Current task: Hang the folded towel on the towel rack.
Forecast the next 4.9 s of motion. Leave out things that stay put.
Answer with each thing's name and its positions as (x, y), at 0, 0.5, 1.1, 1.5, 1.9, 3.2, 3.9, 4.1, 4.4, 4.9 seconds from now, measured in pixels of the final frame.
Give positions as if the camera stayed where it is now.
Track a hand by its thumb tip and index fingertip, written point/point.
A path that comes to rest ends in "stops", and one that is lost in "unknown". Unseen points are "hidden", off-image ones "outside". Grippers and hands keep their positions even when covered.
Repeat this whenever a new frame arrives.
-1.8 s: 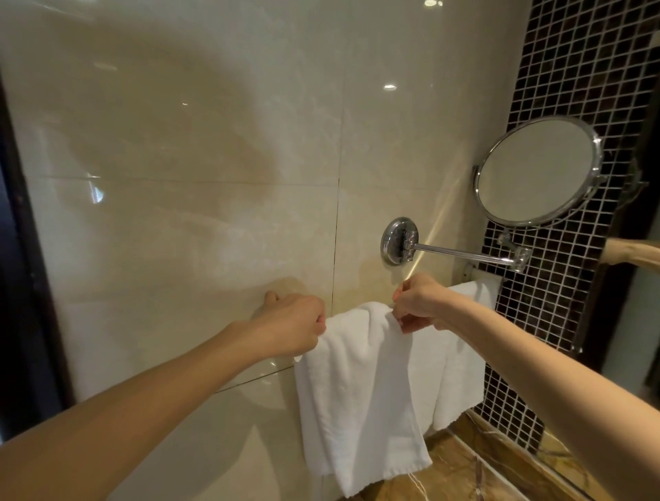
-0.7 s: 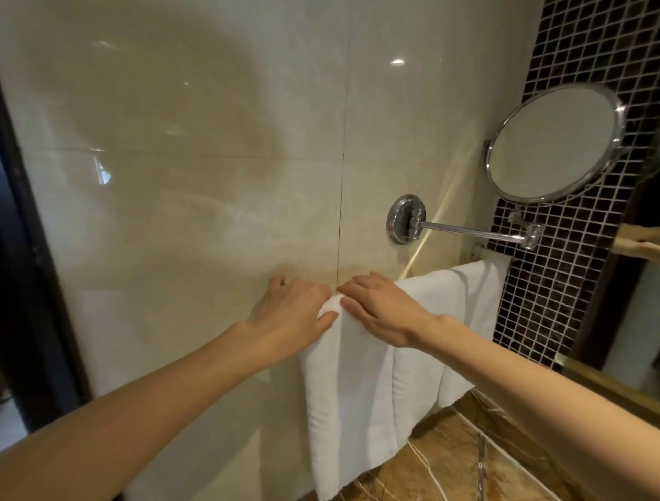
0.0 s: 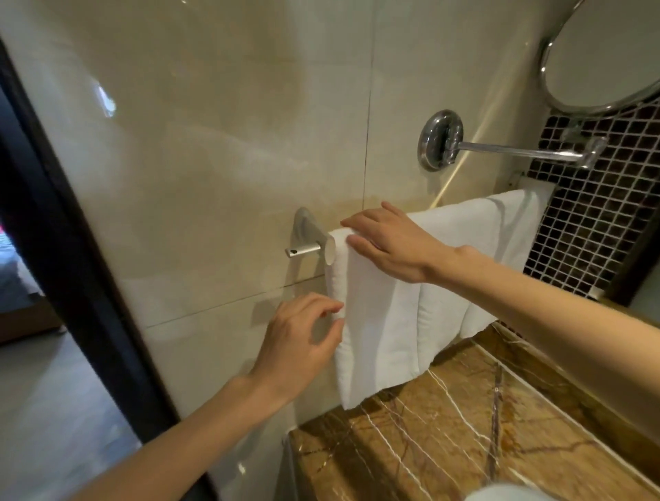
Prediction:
white folded towel: (376, 315) (373, 305) (375, 303) (373, 301) (374, 302) (372, 302) (366, 299) stops
left hand: (344, 318)/(343, 306) (348, 360)/(333, 352) (358, 379)/(352, 383) (360, 396)/(358, 394) (352, 392)/(352, 392) (359, 394)/(350, 385) (416, 373)/(410, 373) (397, 372)/(399, 376) (392, 366)/(398, 367) (391, 365)/(397, 368)
right hand: (348, 234)/(342, 223) (340, 223)/(352, 236) (336, 209)/(367, 236) (344, 214)/(366, 241) (348, 223)/(355, 234) (348, 232)/(354, 230) (351, 234)/(364, 230) (353, 233)/(358, 228) stops

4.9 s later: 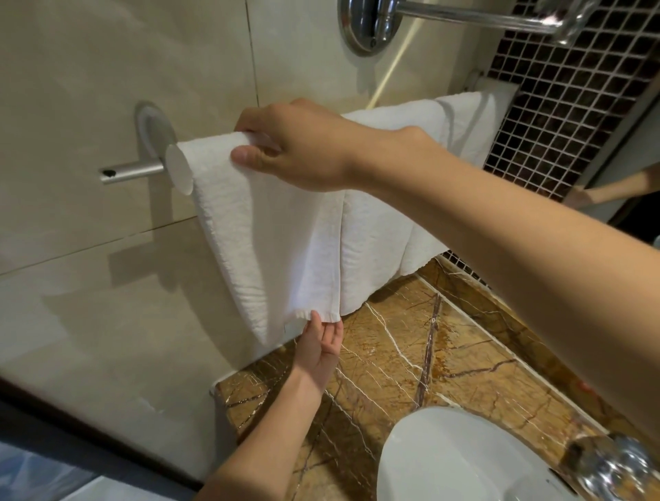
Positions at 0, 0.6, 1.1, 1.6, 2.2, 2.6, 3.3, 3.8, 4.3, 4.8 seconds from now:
left hand: (319, 312)/(328, 312) (294, 300)/(300, 296) (311, 314)/(325, 318) (301, 315)/(316, 324) (322, 313)/(323, 319) (332, 318)/(337, 317) (319, 324)/(323, 330) (277, 340)/(273, 343) (273, 349)/(267, 357) (267, 341)/(271, 348)

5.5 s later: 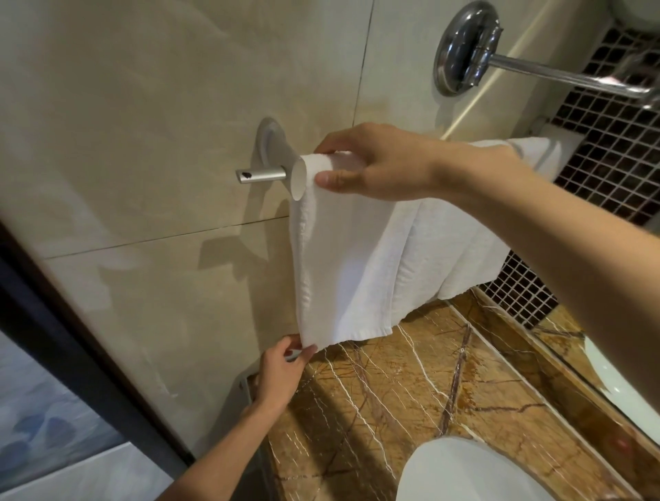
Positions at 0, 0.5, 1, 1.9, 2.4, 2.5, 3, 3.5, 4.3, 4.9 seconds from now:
left hand: (317, 346)/(311, 343) (317, 359)/(312, 358) (318, 354)/(309, 360) (320, 353)/(308, 356) (324, 350)/(312, 346) (324, 349)/(312, 346) (322, 351)/(311, 350) (314, 346)/(303, 349) (304, 318)/(276, 314) (224, 108)/(221, 123)
right hand: (314, 173)/(311, 161) (314, 174)/(315, 163) (313, 163)/(319, 174) (316, 155)/(319, 169) (316, 156)/(329, 175) (316, 156)/(327, 174) (317, 158)/(330, 173) (322, 157)/(321, 152) (378, 166)/(380, 138) (388, 167)/(395, 149)

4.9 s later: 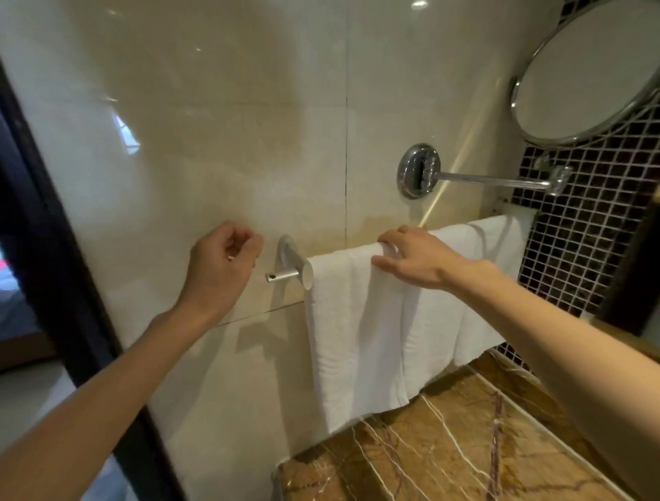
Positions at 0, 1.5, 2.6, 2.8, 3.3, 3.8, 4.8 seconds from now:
left hand: (257, 237)/(256, 247) (439, 237)/(425, 235) (437, 238)/(427, 236) (425, 244)/(415, 233) (407, 250)/(383, 254) (408, 251)/(383, 254) (375, 271)/(357, 262)
right hand: (373, 257)/(379, 242) (463, 238)/(448, 221) (462, 251)/(434, 218) (452, 255)/(424, 226) (479, 245)/(466, 228) (476, 247)/(463, 232) (382, 269)/(369, 252)

